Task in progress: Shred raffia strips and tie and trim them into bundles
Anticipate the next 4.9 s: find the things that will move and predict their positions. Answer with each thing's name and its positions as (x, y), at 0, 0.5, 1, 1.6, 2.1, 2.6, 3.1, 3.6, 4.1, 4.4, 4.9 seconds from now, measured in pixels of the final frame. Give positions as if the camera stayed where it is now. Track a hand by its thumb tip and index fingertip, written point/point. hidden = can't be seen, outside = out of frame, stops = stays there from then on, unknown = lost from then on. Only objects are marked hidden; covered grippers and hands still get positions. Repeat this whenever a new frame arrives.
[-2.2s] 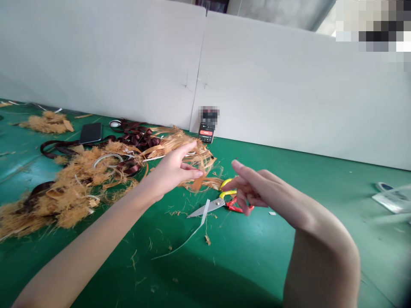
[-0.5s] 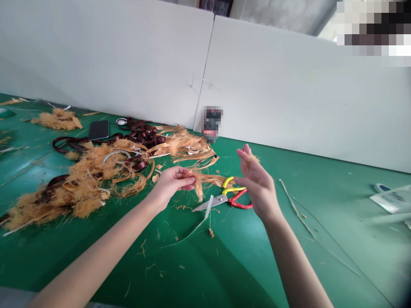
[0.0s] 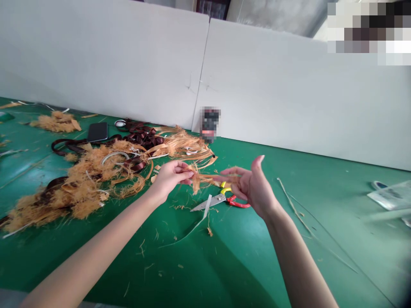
frayed tan raffia strip: (197, 179) (198, 178) (194, 179) (195, 182) (206, 198) (198, 194) (191, 189) (178, 174) (182, 177) (182, 176) (178, 184)
left hand: (193, 173)/(188, 169) (195, 175)/(190, 171) (190, 180)/(187, 176) (161, 179)/(171, 176) (210, 207)/(195, 205) (204, 200)/(201, 194) (200, 199)/(195, 189) (201, 200)/(183, 171) (201, 206)/(197, 176) (205, 205)/(197, 174) (206, 210)/(193, 182)
right hand: (254, 153)/(226, 179) (245, 159)/(235, 161) (224, 174)/(228, 185) (219, 191)/(220, 202) (219, 189)/(216, 200) (219, 191)/(218, 165) (227, 176)/(233, 199) (231, 195)/(224, 183) (211, 219)/(206, 205) (206, 229)/(206, 208) (203, 228)/(205, 203)

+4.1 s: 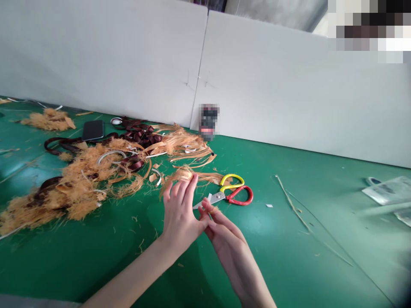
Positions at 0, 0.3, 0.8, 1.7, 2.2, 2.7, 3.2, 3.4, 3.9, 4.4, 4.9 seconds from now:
frayed tan raffia strip: (181, 175) (180, 175) (177, 183) (189, 177) (192, 185) (188, 185) (181, 177) (180, 177) (186, 183) (185, 182) (177, 177)
small tuft of tan raffia fibers: (209, 215) (210, 215) (214, 210) (200, 214) stops
left hand: (201, 205)/(196, 175) (205, 203)/(196, 173) (206, 208)/(193, 180) (191, 222)/(194, 173) (172, 205)/(198, 183) (194, 195)/(192, 182) (185, 186)/(185, 174) (183, 185)/(183, 174) (191, 191)/(190, 179) (190, 191)/(189, 177) (173, 189)/(178, 178)
right hand: (211, 218)/(205, 203) (206, 228)/(206, 207) (203, 227)/(204, 201) (217, 196)/(216, 196) (200, 192)/(197, 199) (212, 188)/(211, 198) (223, 191)/(224, 189) (232, 191)/(234, 193) (203, 193)/(201, 183) (207, 190)/(202, 191) (253, 201)/(238, 189)

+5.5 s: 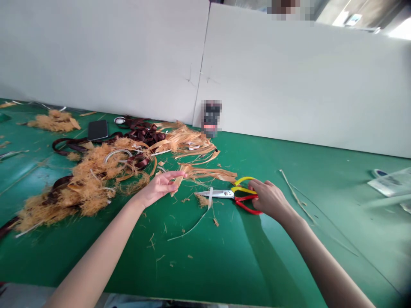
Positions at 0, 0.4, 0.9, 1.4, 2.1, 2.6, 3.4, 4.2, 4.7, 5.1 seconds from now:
scissors with red and yellow handles: (231, 194) (258, 202) (272, 200) (257, 201) (228, 194) (228, 196) (239, 218) stops
frayed tan raffia strip: (182, 175) (181, 174) (179, 171) (179, 170) (176, 169) (175, 171) (167, 164) (201, 170) (210, 162) (210, 164)
long thin white strip: (200, 220) (200, 220) (211, 206) (206, 202) stops
left hand: (178, 188)/(183, 174) (178, 187)/(183, 172) (177, 183)/(180, 168) (177, 181)/(180, 166) (170, 186)/(177, 168) (165, 191)/(174, 172) (162, 168)/(162, 152) (186, 168)/(184, 154) (197, 165)/(199, 176) (175, 170)/(173, 178)
right hand: (259, 198)/(250, 194) (273, 208)/(287, 208) (276, 211)/(290, 213) (261, 212)/(280, 212) (232, 205)/(254, 200) (236, 205)/(252, 202) (263, 224)/(254, 214) (225, 165)/(231, 161) (233, 156)/(239, 149) (252, 158)/(258, 152)

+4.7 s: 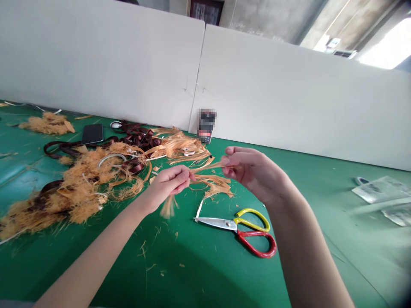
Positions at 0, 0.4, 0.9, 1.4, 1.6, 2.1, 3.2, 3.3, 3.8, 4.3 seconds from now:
frayed tan raffia strip: (203, 169) (203, 170) (218, 168) (218, 170) (217, 171) (213, 203) (199, 177) (195, 173) (210, 179) (207, 178)
long thin white strip: (200, 208) (200, 208) (220, 224) (239, 240) (227, 236) (204, 229) stops
small tuft of tan raffia fibers: (211, 192) (211, 192) (216, 205) (219, 212) (203, 219) hidden (201, 224) stops
left hand: (190, 171)/(192, 182) (169, 176)/(167, 184) (210, 197)/(216, 195) (209, 217)/(215, 221) (199, 221)/(203, 225) (210, 235)/(219, 222) (211, 187)/(214, 176) (203, 181)/(207, 176) (191, 180)/(192, 182) (172, 172)/(181, 170)
right hand: (223, 164)/(229, 157) (242, 165)/(248, 160) (234, 160)/(238, 160) (236, 161)/(238, 162) (235, 160)/(238, 160) (229, 192)/(229, 188) (202, 173)/(205, 167) (209, 170)/(209, 163) (224, 184)/(228, 184) (237, 187)/(238, 181)

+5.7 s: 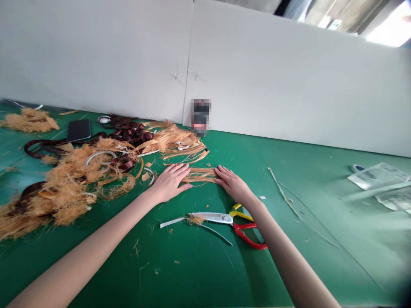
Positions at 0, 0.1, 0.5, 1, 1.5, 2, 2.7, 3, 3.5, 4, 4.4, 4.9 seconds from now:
small bundle of tan raffia strips: (202, 175) (202, 176) (204, 178) (213, 180) (206, 180) (206, 180) (206, 180) (208, 179) (207, 178) (206, 179) (208, 175) (207, 173)
flat tan raffia strip: hidden hidden (196, 160) (203, 167) (203, 167) (201, 167) (203, 160) (207, 173) hidden hidden hidden hidden
left hand: (192, 185)/(190, 169) (189, 183)/(187, 166) (188, 174)/(187, 167) (203, 183)/(204, 175) (196, 179)/(198, 174) (199, 172)/(199, 162) (181, 158)/(184, 160) (182, 167)/(188, 161) (199, 191)/(202, 179) (200, 183)/(200, 166) (198, 177)/(200, 170) (197, 171)/(197, 164)
right hand: (216, 180)/(213, 169) (220, 181)/(216, 170) (222, 184)/(219, 174) (228, 165)/(225, 165) (209, 160)/(210, 156) (203, 157)/(205, 153) (226, 158)/(233, 158) (235, 165)/(237, 162) (215, 167)/(225, 164) (218, 172)/(223, 164) (220, 172)/(219, 163) (222, 171)/(222, 162)

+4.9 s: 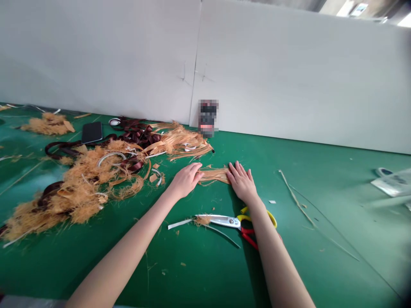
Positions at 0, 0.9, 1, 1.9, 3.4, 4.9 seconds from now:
small tuft of tan raffia fibers: (202, 221) (192, 204) (180, 186) hidden hidden hidden
left hand: (203, 174)/(204, 166) (194, 199)/(197, 202) (178, 182)/(184, 185) (149, 171)/(152, 161) (191, 166)/(190, 166) (202, 158)/(205, 159)
right hand: (229, 173)/(230, 164) (229, 173)/(230, 165) (229, 173)/(231, 165) (231, 171)/(230, 165) (204, 145)/(206, 143) (208, 155)/(206, 152)

